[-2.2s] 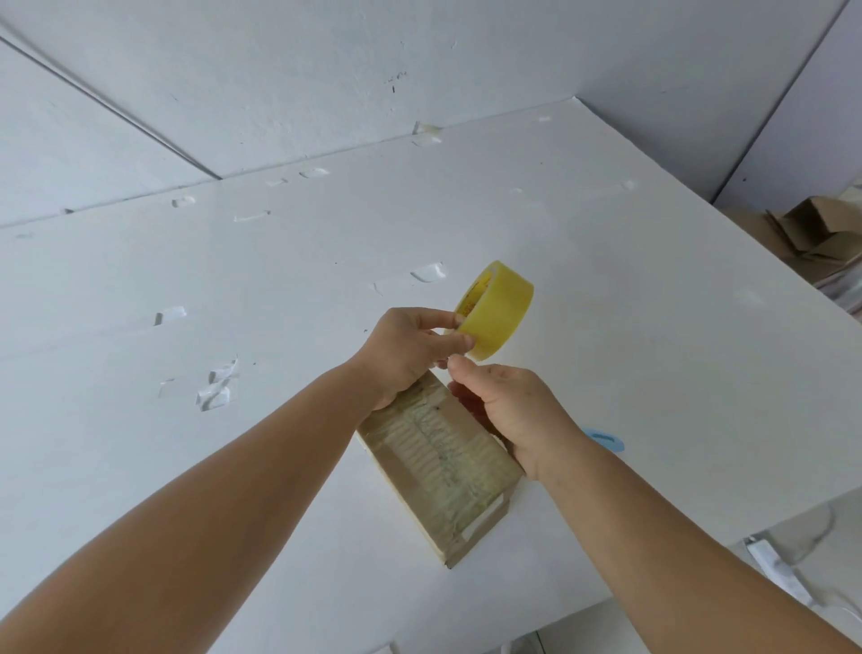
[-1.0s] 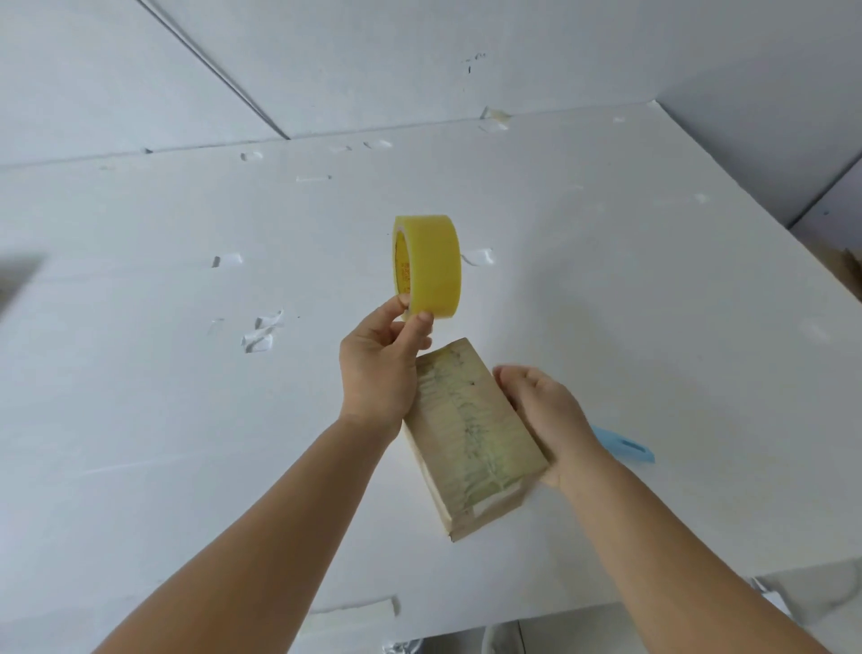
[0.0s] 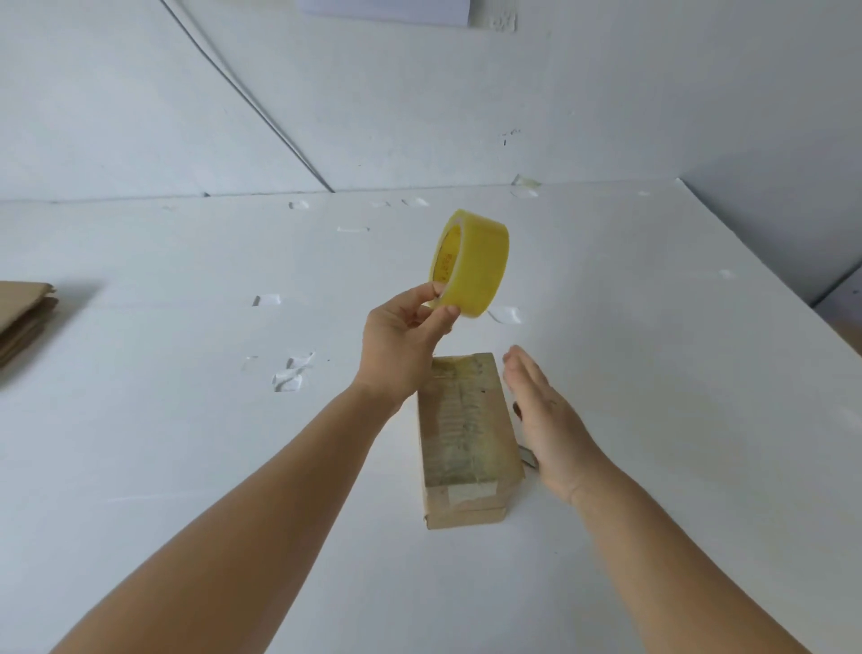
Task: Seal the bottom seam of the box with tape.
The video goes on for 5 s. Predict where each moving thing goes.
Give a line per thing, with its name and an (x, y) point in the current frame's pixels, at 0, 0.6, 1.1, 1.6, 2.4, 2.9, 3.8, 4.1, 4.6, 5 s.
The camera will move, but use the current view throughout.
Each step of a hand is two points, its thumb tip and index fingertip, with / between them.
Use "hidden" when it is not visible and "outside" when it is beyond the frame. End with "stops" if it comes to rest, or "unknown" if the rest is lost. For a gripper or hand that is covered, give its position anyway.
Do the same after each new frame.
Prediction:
yellow tape roll: (470, 263) (547, 381) (550, 393) (581, 430) (569, 455) (557, 472) (550, 471) (553, 471) (546, 469) (554, 462)
left hand: (453, 304)/(455, 288) (486, 399)/(477, 414) (473, 409)/(472, 422) (411, 435)/(413, 434) (400, 446)/(394, 439) (417, 461)/(417, 466) (429, 435)/(436, 408) (405, 420)/(447, 410) (525, 472)/(533, 395) (525, 471)/(526, 414)
right hand: (506, 351)/(505, 335) (598, 369)/(558, 320) (611, 319)/(567, 341) (552, 375)/(565, 388) (537, 415)/(554, 419) (522, 437)/(541, 443) (515, 432)/(534, 436) (520, 431)/(538, 435) (512, 427)/(526, 424) (560, 430)/(558, 443)

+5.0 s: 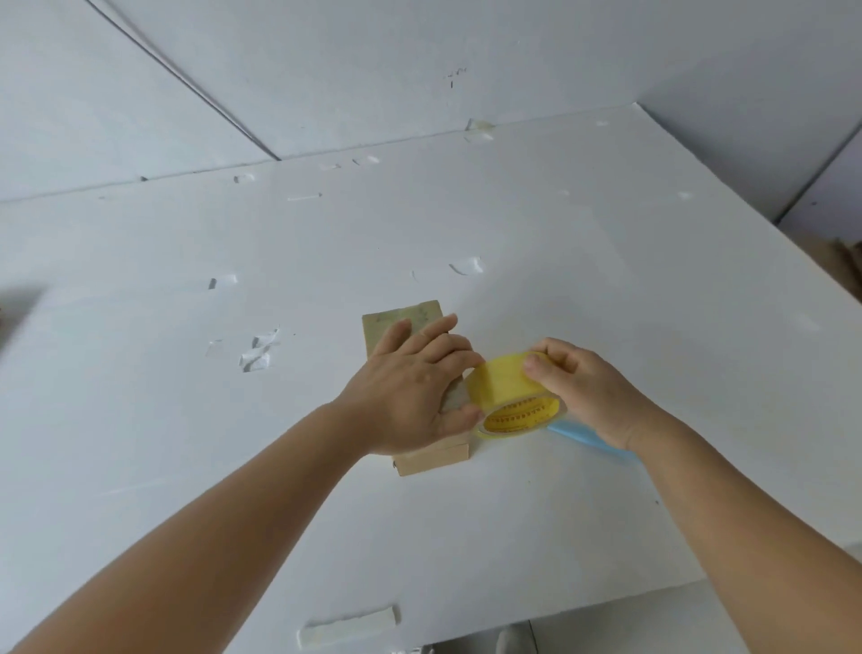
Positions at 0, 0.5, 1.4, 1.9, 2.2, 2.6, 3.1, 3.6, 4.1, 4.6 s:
small narrow cardboard box: (416, 386) (417, 377) (425, 417) (425, 417) (425, 417) (425, 417) (425, 417) (425, 417) (437, 419) (434, 425)
yellow tape roll: (515, 395) (540, 391) (544, 354) (541, 329) (539, 327) (537, 323) (546, 306) (548, 305) (543, 295) (506, 254)
knife with blue handle: (566, 429) (566, 429) (566, 429) (553, 427) (577, 431) (563, 407) (536, 409) (502, 399) stops
left hand: (484, 406)/(486, 354) (497, 383)/(493, 343) (509, 366)/(522, 364) (510, 350)/(521, 345) (499, 346)/(516, 344) (501, 348)/(512, 336) (514, 335)/(518, 320) (519, 334)/(519, 316) (517, 327)/(515, 312) (494, 290)/(494, 278)
right hand: (516, 364)/(518, 378) (507, 376)/(531, 370) (595, 376)/(593, 346) (564, 426)/(540, 411) (579, 428)/(599, 447) (572, 393)/(589, 409) (547, 404)/(558, 412) (502, 372)/(499, 380) (484, 363)/(484, 380) (476, 371)/(486, 390)

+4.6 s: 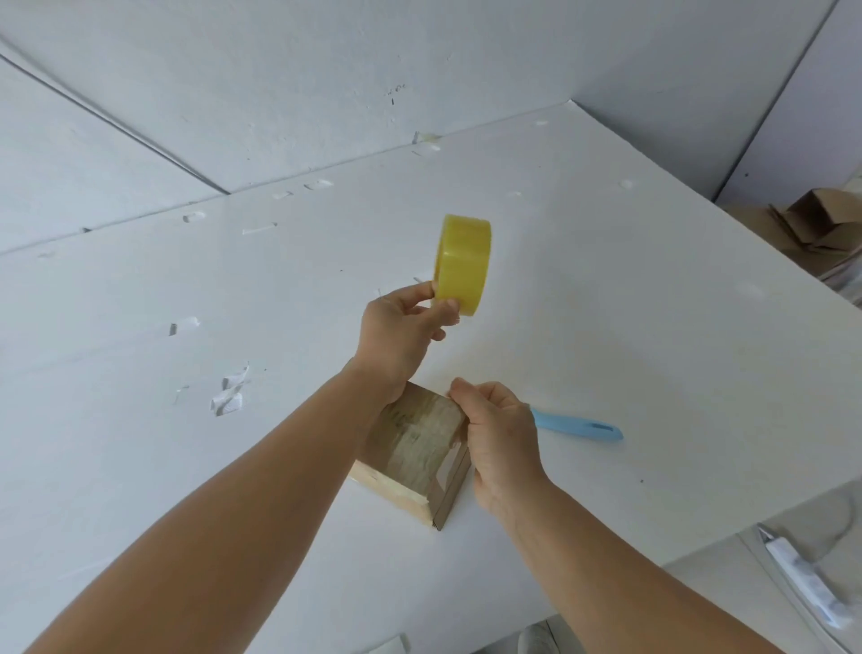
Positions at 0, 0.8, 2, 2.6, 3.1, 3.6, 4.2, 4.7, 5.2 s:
small narrow cardboard box: (414, 445) (406, 448) (410, 458) (410, 458) (410, 458) (404, 457) (391, 459) (389, 466) (395, 472)
yellow tape roll: (462, 264) (421, 274) (446, 288) (474, 304) (463, 315) (530, 358) (531, 366) stops
left hand: (456, 301)/(454, 289) (410, 322)/(407, 302) (423, 329)/(425, 310) (455, 339)/(456, 320) (461, 354)/(419, 354) (442, 438)/(431, 392) (328, 435)/(314, 426) (317, 431)/(325, 442) (325, 426)/(315, 447)
right hand: (450, 384)/(462, 401) (459, 385)/(440, 409) (436, 346)/(435, 318) (461, 324)/(464, 317) (460, 332)/(460, 329) (528, 374)/(513, 370) (455, 422)/(428, 456) (429, 504)/(413, 404) (464, 427)/(439, 438)

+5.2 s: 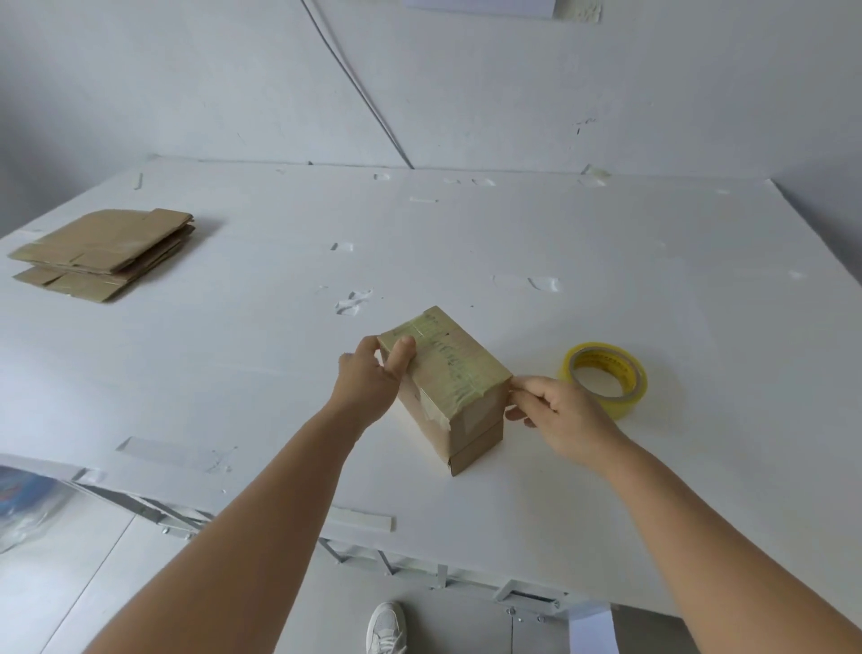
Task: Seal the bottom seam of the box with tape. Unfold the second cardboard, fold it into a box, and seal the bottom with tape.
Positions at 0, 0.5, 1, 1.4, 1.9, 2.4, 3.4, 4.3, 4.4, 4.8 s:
small narrow cardboard box: (446, 384) (457, 299) (540, 252) (647, 208) (688, 199) (665, 209) stops
left hand: (412, 330)/(397, 350) (441, 325)/(422, 279) (485, 295)/(501, 234) (592, 243)/(617, 205) (645, 221)/(654, 199) (638, 237)/(647, 216) (519, 299)/(514, 258) (65, 412)/(47, 359) (39, 406)/(22, 355) outside
right hand: (514, 389)/(489, 385) (487, 292)/(493, 299) (547, 294)/(565, 271) (655, 255)/(673, 236) (701, 238)/(704, 229) (675, 246)/(683, 228) (546, 304)/(561, 264) (109, 406)/(131, 342) (86, 399)/(106, 338) (35, 325)/(56, 282)

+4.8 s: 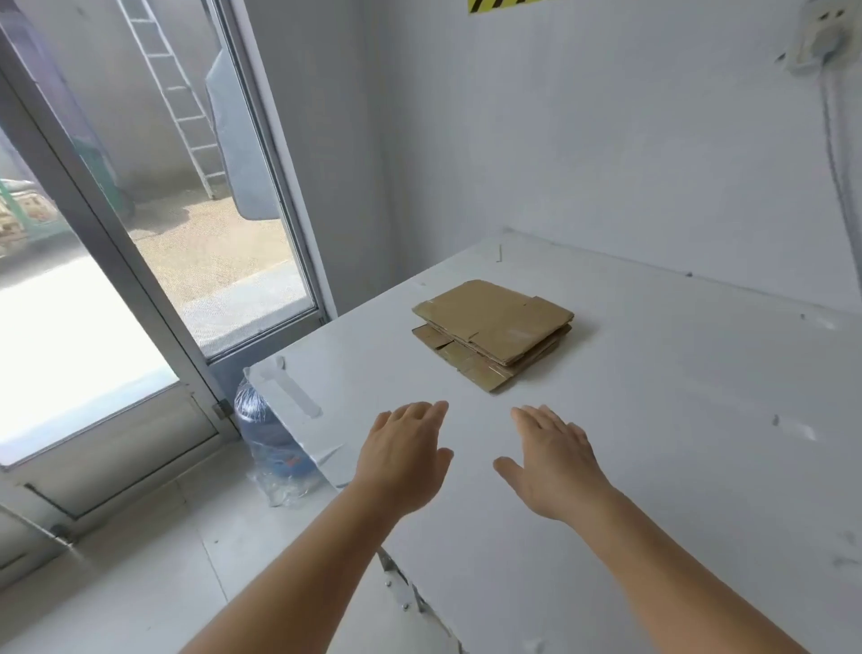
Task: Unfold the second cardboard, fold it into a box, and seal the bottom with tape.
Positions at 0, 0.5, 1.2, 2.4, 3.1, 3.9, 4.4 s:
wider folding cardboard box: (493, 320) (493, 320) (497, 330) outside outside outside outside
left hand: (452, 434)/(447, 384) (444, 340)/(442, 317) (446, 319)/(444, 300) (708, 585)/(710, 518) outside unknown
right hand: (496, 447)/(513, 396) (482, 358)/(504, 336) (484, 344)/(526, 336) outside unknown

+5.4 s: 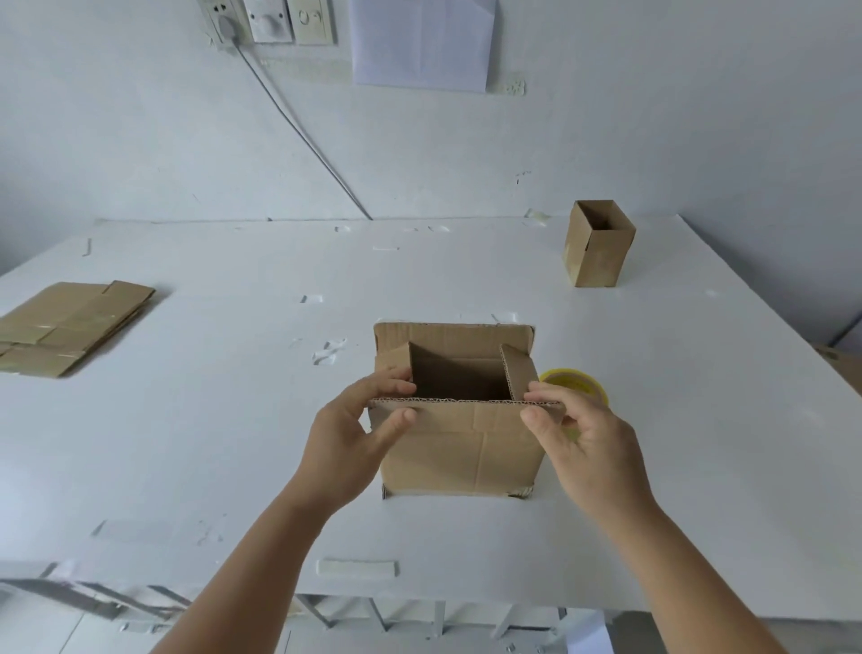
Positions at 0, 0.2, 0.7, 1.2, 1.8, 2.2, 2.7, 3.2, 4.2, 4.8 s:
yellow tape roll: (572, 395) (572, 395) (572, 395) (572, 395) (572, 395) (568, 404) (576, 390) (533, 301) (480, 323) (464, 329)
wider folding cardboard box: (458, 411) (459, 413) (455, 410) (453, 421) (454, 418) (458, 415) (462, 415) (464, 417) (439, 434) (439, 434)
left hand: (418, 411)/(416, 393) (407, 398)/(402, 380) (408, 392)/(402, 318) (441, 403)/(435, 358) (482, 415)/(470, 350) (483, 416)/(469, 349) (487, 419)/(469, 351) (493, 413)/(470, 345) (425, 349)/(428, 362) (412, 346)/(404, 363)
right hand: (528, 407)/(519, 396) (521, 398)/(530, 388) (508, 388)/(524, 313) (497, 398)/(492, 374) (510, 382)/(500, 353) (566, 431)/(562, 405) (583, 409)/(570, 390) (535, 322)/(541, 305) (456, 360)/(472, 353) (458, 355)/(520, 306)

